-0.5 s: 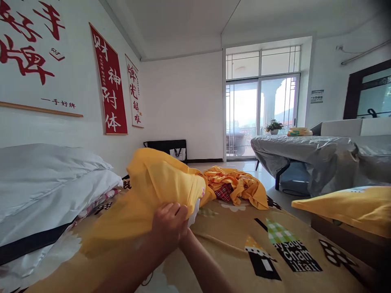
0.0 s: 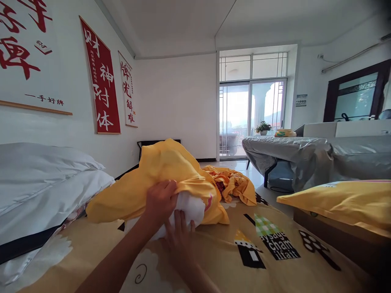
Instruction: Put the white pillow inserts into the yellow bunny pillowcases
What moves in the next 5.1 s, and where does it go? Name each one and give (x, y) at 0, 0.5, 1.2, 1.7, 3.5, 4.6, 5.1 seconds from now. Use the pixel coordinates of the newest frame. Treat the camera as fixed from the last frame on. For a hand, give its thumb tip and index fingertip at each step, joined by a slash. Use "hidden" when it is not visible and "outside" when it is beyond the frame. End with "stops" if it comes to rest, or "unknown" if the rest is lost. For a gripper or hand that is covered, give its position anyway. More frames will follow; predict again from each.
yellow bunny pillowcase: (162, 175) (166, 158) (172, 188) (169, 177) (200, 248) (189, 259) (191, 266)
white pillow insert: (180, 212) (180, 218) (179, 227) (171, 210) (187, 216) (180, 209) (181, 224)
left hand: (171, 189)/(173, 198) (170, 185)/(163, 204) (152, 222)/(155, 229) (132, 207)/(133, 210) (176, 238)/(169, 246) (155, 217)/(142, 224) (149, 233)/(133, 241)
right hand: (163, 238)/(165, 220) (177, 185)/(171, 178) (214, 206)/(216, 203) (217, 195)/(217, 196) (218, 205)/(215, 204) (207, 209)/(216, 217) (224, 222)/(236, 230)

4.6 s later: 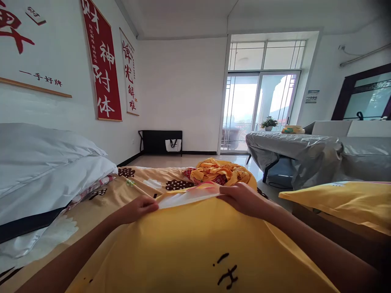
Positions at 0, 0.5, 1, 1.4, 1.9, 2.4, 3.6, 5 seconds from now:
yellow bunny pillowcase: (195, 244) (196, 250) (195, 238) (189, 246) (191, 241) hidden (188, 218) (193, 224)
white pillow insert: (186, 198) (187, 211) (185, 195) (185, 210) (187, 204) hidden hidden hidden
left hand: (161, 204)/(147, 210) (155, 218)/(139, 225) (156, 193)/(140, 202) (155, 213)/(146, 223) (144, 210)/(143, 208) unknown
right hand: (214, 199)/(223, 207) (229, 212)/(241, 220) (230, 188)/(238, 197) (222, 219)/(229, 230) unknown

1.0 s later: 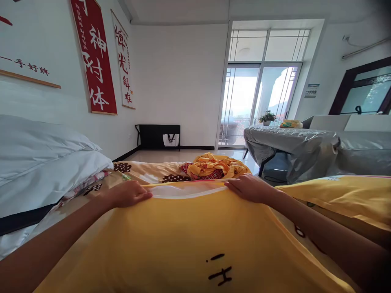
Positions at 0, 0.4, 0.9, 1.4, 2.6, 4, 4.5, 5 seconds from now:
yellow bunny pillowcase: (189, 236) (184, 243) (187, 236) hidden (184, 214) (187, 223) (181, 232) (182, 240)
white pillow insert: (180, 192) (180, 207) (183, 200) hidden hidden hidden hidden hidden
left hand: (150, 190)/(133, 199) (149, 210)/(141, 220) (139, 207)/(138, 205) unknown
right hand: (227, 185)/(235, 193) (218, 216)/(225, 226) unknown

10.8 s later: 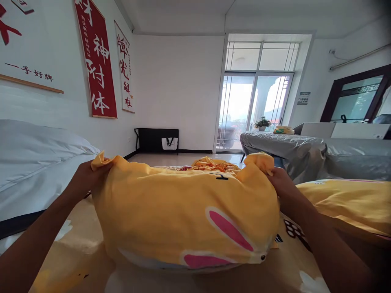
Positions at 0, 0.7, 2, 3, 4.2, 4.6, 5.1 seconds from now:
yellow bunny pillowcase: (186, 218) (188, 218) (179, 207) (177, 221) (192, 215) (201, 212) (194, 203)
left hand: (114, 162)/(111, 165) (104, 164)/(97, 167) (110, 166)/(104, 169) (77, 154)/(80, 153) (96, 162)/(101, 159) (97, 151)/(99, 151) (65, 137)/(65, 141)
right hand: (257, 171)/(263, 173) (289, 175)/(294, 174) (258, 174)/(259, 181) (280, 165)/(281, 168) (281, 163)/(283, 171) unknown

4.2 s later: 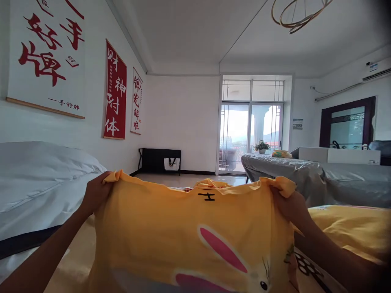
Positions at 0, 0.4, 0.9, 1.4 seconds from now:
yellow bunny pillowcase: (192, 236) (202, 234) (194, 221) (186, 223)
left hand: (112, 180)/(116, 177) (115, 170)/(116, 170) (97, 159)/(95, 162) (115, 174)/(114, 174)

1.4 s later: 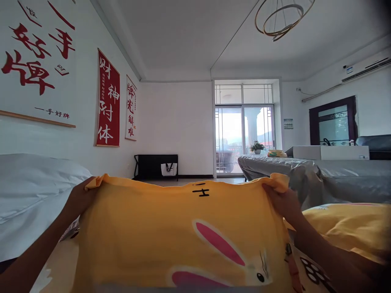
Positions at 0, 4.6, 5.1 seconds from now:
yellow bunny pillowcase: (183, 236) (185, 281) (185, 291)

